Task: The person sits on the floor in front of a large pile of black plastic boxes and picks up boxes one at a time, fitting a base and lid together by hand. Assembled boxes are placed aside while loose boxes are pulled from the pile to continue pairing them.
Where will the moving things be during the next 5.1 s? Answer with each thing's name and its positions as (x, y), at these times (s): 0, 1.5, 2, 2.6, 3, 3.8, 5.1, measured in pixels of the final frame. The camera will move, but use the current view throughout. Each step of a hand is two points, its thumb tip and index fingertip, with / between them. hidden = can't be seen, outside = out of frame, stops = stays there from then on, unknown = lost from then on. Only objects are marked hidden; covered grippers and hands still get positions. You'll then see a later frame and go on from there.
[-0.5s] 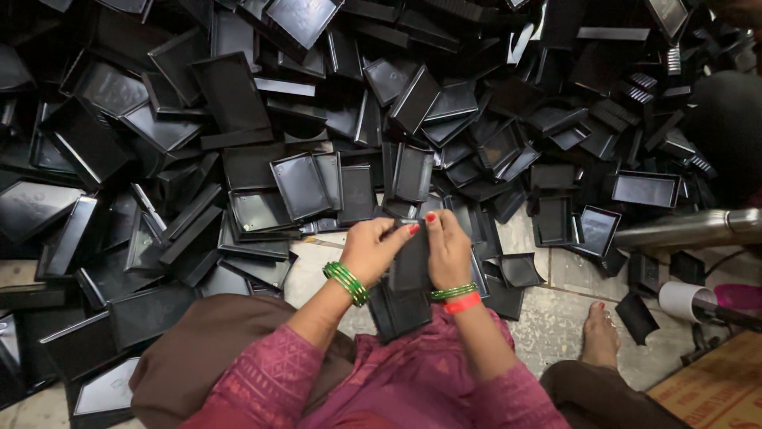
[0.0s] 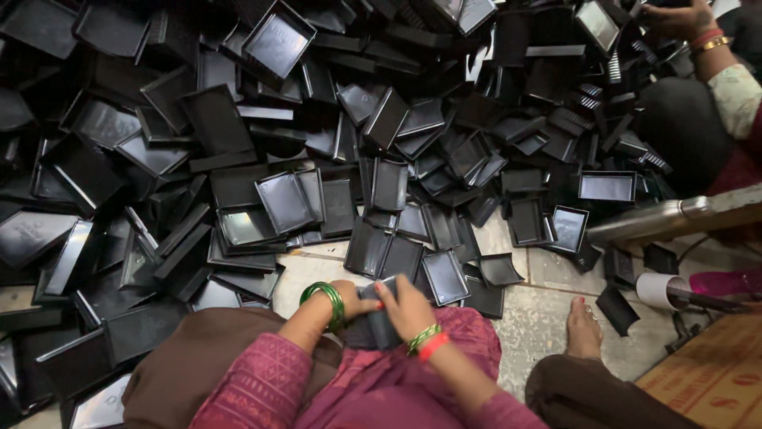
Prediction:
assembled black plastic box: (381, 312) (321, 290) stops
black plastic box lid: hidden (344, 195) (361, 212) (355, 216) (371, 233) (430, 306) (430, 306)
black plastic box base: hidden (382, 253) (381, 222) (367, 218) (374, 237) (431, 308) (431, 308)
left hand: (382, 307)/(351, 300) (378, 223)/(349, 174) (390, 239)/(375, 186) (378, 219)/(372, 185) (371, 209)/(357, 231) (367, 217)/(360, 229) (373, 229)/(367, 232)
right hand: (380, 287)/(397, 290) (397, 283)/(394, 238) (391, 229)/(404, 191) (390, 218)/(387, 189) (393, 234)/(393, 214) (448, 175)/(472, 165) (501, 216)/(506, 212)

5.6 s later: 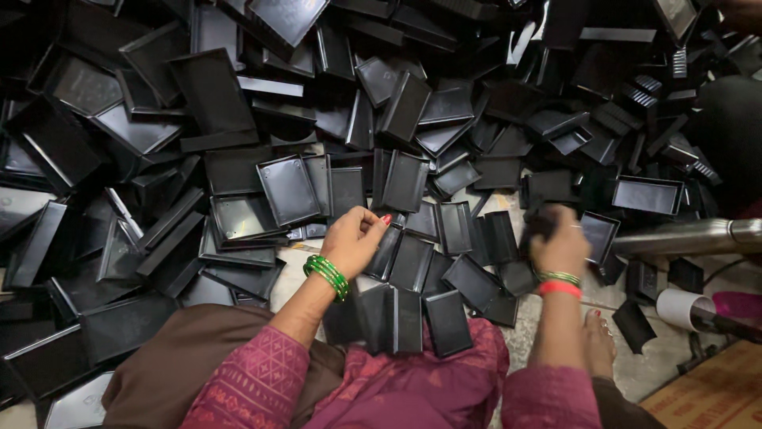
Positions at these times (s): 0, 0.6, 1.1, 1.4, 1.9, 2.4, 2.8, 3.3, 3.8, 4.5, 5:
assembled black plastic box: (343, 318) (343, 318) (343, 318) (343, 318) (343, 318) (343, 318) (343, 318) (342, 321) (380, 348) (404, 347) (395, 378)
assembled black plastic box: (405, 322) (405, 322) (405, 322) (405, 322) (405, 322) (405, 322) (401, 326) (396, 332) (391, 337) (377, 327) (372, 340)
black plastic box lid: (448, 322) (448, 322) (448, 322) (448, 322) (448, 322) (448, 322) (448, 322) (448, 322) (448, 322) (448, 280) (406, 308)
black plastic box base: (449, 324) (449, 324) (449, 324) (449, 324) (449, 324) (449, 324) (449, 324) (449, 324) (449, 324) (448, 282) (405, 310)
small glossy black plastic box: (538, 230) (515, 226) (383, 218) (382, 222) (385, 210) (408, 234) (417, 307) (382, 308) (392, 298) (380, 303) (370, 317)
left hand: (384, 222)/(375, 224) (391, 220)/(377, 217) (363, 202)/(371, 190) (354, 195)/(372, 194) (359, 205)/(377, 192) (408, 220)/(398, 225) (399, 284)/(369, 282) (352, 288)/(315, 246) (359, 269)/(338, 244) (391, 291)/(345, 278) (359, 258)/(375, 263)
right hand: (535, 228)/(552, 206) (495, 213)/(523, 192) (381, 208)/(390, 180) (379, 202)/(393, 178) (370, 212)/(400, 177) (432, 198)/(431, 218) (422, 280)/(440, 292) (378, 287)/(420, 268) (386, 262)/(397, 266) (432, 275)/(464, 251) (393, 278)/(409, 248)

